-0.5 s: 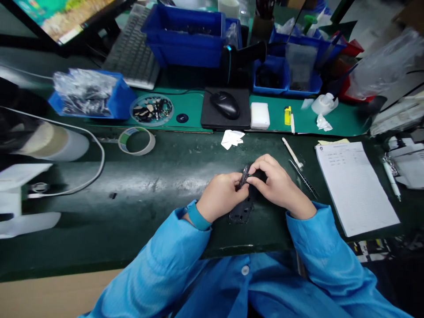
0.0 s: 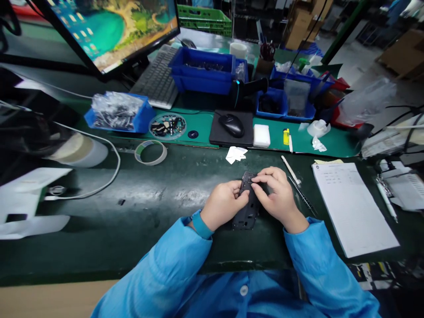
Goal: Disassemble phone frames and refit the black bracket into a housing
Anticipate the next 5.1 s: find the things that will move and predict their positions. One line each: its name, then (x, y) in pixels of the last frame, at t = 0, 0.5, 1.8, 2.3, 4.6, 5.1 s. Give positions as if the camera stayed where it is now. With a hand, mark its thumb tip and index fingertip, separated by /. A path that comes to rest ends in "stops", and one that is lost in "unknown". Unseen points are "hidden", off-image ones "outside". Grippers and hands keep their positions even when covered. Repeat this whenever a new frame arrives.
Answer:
dark phone housing: (246, 202) (246, 201) (241, 198) (246, 202) (260, 194) (240, 200)
left hand: (247, 193)/(252, 193) (254, 189)/(252, 189) (235, 182)/(251, 190) (249, 199)/(249, 181) (260, 211)/(262, 180) (255, 197)/(252, 178)
right hand: (255, 181)/(251, 183) (254, 181)/(249, 184) (261, 182)/(261, 178) (260, 185)/(255, 173) (254, 185)/(260, 182) (256, 181)/(263, 182)

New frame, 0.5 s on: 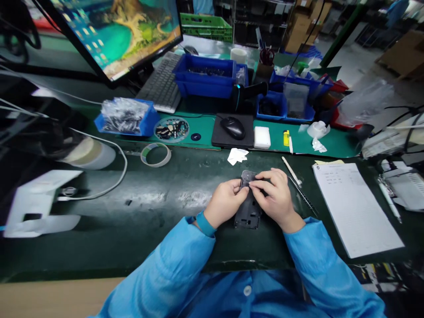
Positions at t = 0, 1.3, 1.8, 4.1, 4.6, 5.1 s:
dark phone housing: (248, 201) (244, 199) (249, 202) (262, 195) (243, 200) (247, 199)
left hand: (256, 190)/(255, 189) (238, 182)/(253, 190) (252, 199)/(251, 182) (262, 211)/(264, 181) (257, 197)/(254, 178) (255, 188)/(253, 167)
right hand: (256, 182)/(252, 185) (263, 182)/(263, 179) (262, 185)/(257, 174) (256, 186)/(262, 182) (258, 181)/(265, 182) (260, 183)/(255, 179)

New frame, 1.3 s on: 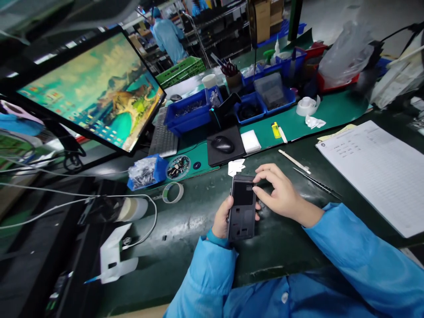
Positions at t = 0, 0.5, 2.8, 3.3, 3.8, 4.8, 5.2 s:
dark phone housing: (242, 208) (246, 210) (260, 198) (243, 210) (247, 208) (249, 215) (252, 217)
left hand: (230, 196)/(252, 196) (243, 209)/(248, 189) (265, 214)/(258, 185) (248, 205)/(248, 185) (246, 196)/(247, 174) (234, 187)/(244, 180) (240, 187)/(246, 182)
right hand: (256, 186)/(255, 183) (252, 191)/(247, 181) (251, 192)/(258, 186) (250, 188)/(258, 186) (255, 188)/(249, 185) (247, 193)/(238, 181) (244, 195)/(241, 192)

